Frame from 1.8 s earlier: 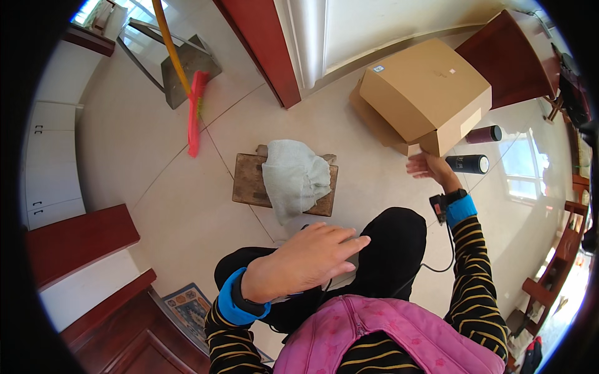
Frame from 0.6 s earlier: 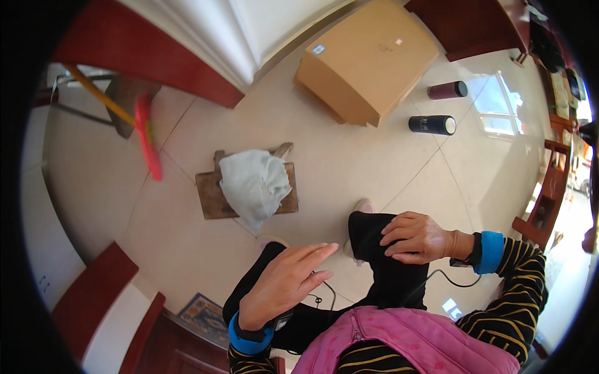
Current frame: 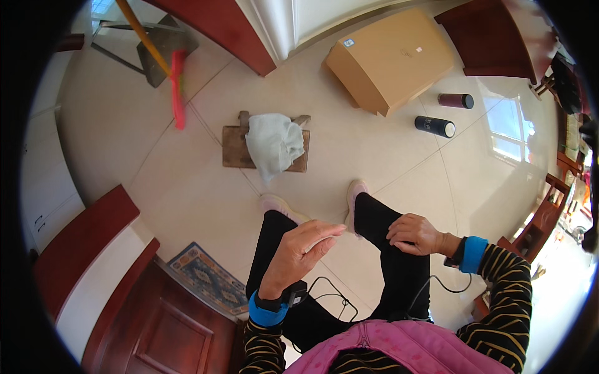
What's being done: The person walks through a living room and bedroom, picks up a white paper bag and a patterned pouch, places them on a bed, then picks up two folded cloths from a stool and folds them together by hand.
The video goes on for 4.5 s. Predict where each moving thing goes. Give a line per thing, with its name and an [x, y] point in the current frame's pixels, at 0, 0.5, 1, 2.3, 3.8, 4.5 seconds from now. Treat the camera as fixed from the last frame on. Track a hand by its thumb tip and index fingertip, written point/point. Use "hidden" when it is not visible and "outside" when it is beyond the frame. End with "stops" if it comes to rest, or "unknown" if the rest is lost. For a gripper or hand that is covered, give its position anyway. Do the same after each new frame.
right hand: [397, 244]/[396, 242] [397, 260]/[397, 258] [422, 283]/[417, 276] [427, 357]/[427, 351] [440, 348]/[439, 344] [460, 343]/[459, 339]

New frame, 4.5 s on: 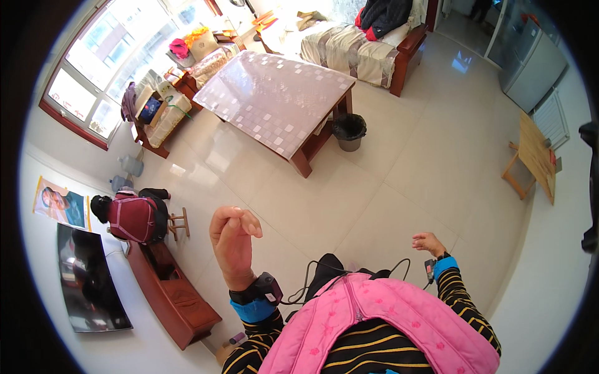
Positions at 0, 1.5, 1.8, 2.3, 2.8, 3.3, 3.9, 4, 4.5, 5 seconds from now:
left hand: [231, 218]/[239, 211] [356, 23]/[360, 24] [359, 21]/[364, 20] [354, 22]/[361, 21] [346, 31]/[352, 30] [254, 93]/[259, 93] [196, 111]/[200, 110] [185, 107]/[190, 109] [166, 103]/[170, 105] [145, 99]/[149, 99]
right hand: [415, 242]/[413, 238] [447, 117]/[446, 118] [443, 112]/[441, 114] [440, 110]/[437, 112] [431, 111]/[428, 113] [399, 149]/[398, 151] [345, 143]/[345, 145] [328, 139]/[329, 140] [283, 118]/[284, 120] [249, 109]/[252, 111]

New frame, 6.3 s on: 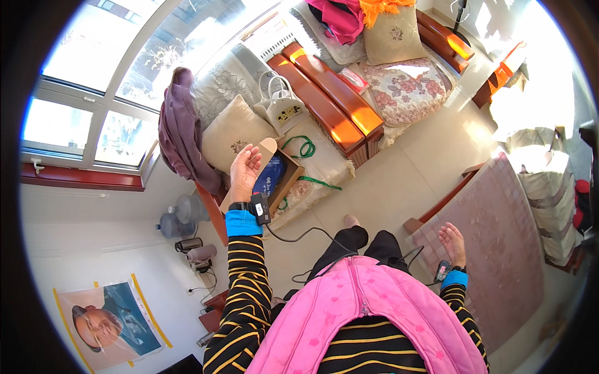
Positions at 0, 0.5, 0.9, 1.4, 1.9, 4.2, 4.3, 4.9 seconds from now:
white paper bag with Mickey Mouse print: [285, 112] [285, 112] [285, 112] [276, 99] [270, 76] [324, 87] [324, 87] [301, 99]
floral patterned pouch: hidden hidden hidden hidden [269, 72] [347, 147] [345, 145] [330, 77]
left hand: [248, 153]/[249, 146] [260, 111]/[259, 108] [276, 102]/[269, 94] [267, 103]/[267, 100] [253, 81]/[254, 74] [333, 99]/[343, 92] [332, 99]/[341, 92] [310, 115]/[317, 111]
right hand: [449, 229]/[447, 224] [444, 180]/[442, 177] [441, 149]/[439, 150] [418, 131]/[414, 131] [358, 70]/[353, 72] [345, 145]/[351, 145] [343, 144]/[349, 143] [334, 75]/[344, 85]

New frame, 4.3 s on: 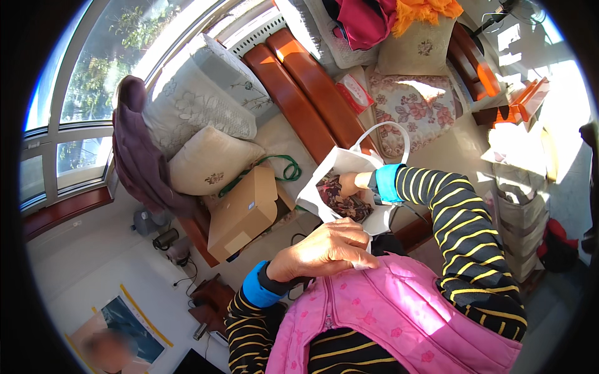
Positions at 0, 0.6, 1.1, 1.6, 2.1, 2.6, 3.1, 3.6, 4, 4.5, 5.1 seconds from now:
white paper bag with Mickey Mouse print: [342, 190] [302, 173] [266, 155] [266, 143] [272, 127] [402, 218] [430, 269] [403, 291] [395, 313] [393, 325] [397, 349]
floral patterned pouch: [341, 196] [352, 168] [437, 184] [438, 207] [421, 245] [416, 284] [409, 315] [422, 317] [431, 326] [388, 320] [379, 328]
left hand: [361, 270]/[375, 265] [317, 216]/[327, 214] [209, 120]/[214, 107] [249, 132]/[253, 128] [212, 87]/[218, 74] [418, 185]/[442, 141] [454, 285]/[464, 276] [397, 316]/[401, 316] [380, 343]/[385, 346] [369, 360]/[370, 364] outside
right hand: [340, 198]/[345, 191] [359, 175]/[367, 180] [444, 188]/[438, 188] [442, 212]/[436, 211] [427, 247]/[421, 246] [418, 289]/[412, 286] [415, 319]/[410, 316] [428, 322]/[424, 316] [428, 335]/[426, 327] [384, 327]/[383, 321] [380, 332]/[376, 327]

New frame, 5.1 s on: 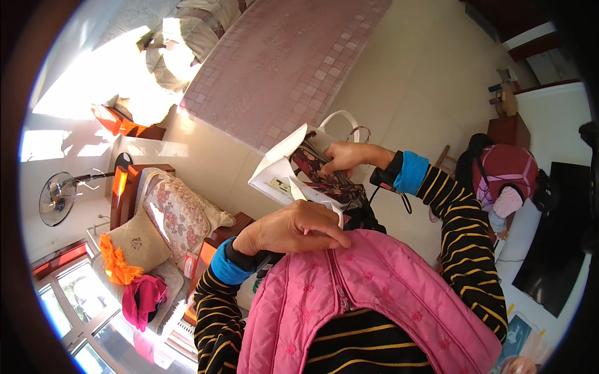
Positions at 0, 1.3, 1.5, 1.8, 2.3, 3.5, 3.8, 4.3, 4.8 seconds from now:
white paper bag with Mickey Mouse print: [295, 173] [456, 15] [458, 3] outside outside outside outside [517, 9] [524, 16]
floral patterned pouch: [323, 174] hidden hidden hidden outside outside outside [515, 6] [523, 14]
left hand: [339, 246]/[349, 244] [485, 54]/[489, 60] [483, 38]/[486, 45] [486, 20]/[490, 24] outside outside outside [514, 1]/[514, 3] [525, 14]/[525, 15]
right hand: [321, 175]/[329, 172] [440, 57]/[435, 56] [441, 36]/[435, 37] [448, 19]/[441, 21] [467, 0]/[461, 3] unknown

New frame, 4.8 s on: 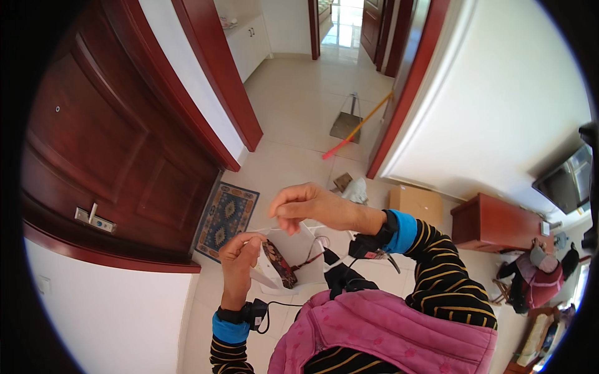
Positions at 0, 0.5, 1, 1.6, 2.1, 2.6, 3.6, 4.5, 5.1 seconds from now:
white paper bag with Mickey Mouse print: [288, 257] [274, 132] [288, 69] [285, 39] [299, 28] [313, 15] [342, 2] [340, 2] outside
floral patterned pouch: [278, 264] [271, 133] hidden hidden hidden hidden hidden [346, 10] [346, 1]
left hand: [257, 242]/[263, 240] [256, 122]/[261, 125] [300, 63]/[304, 65] [307, 35]/[310, 39] [323, 24]/[325, 27] [332, 13]/[333, 16] [353, 2]/[354, 3] [348, 2]/[347, 3] outside
right hand: [284, 213]/[277, 222] [284, 172]/[286, 176] [298, 126]/[304, 132] [316, 75]/[318, 83] [324, 50]/[325, 56] [334, 40]/[335, 46] unknown

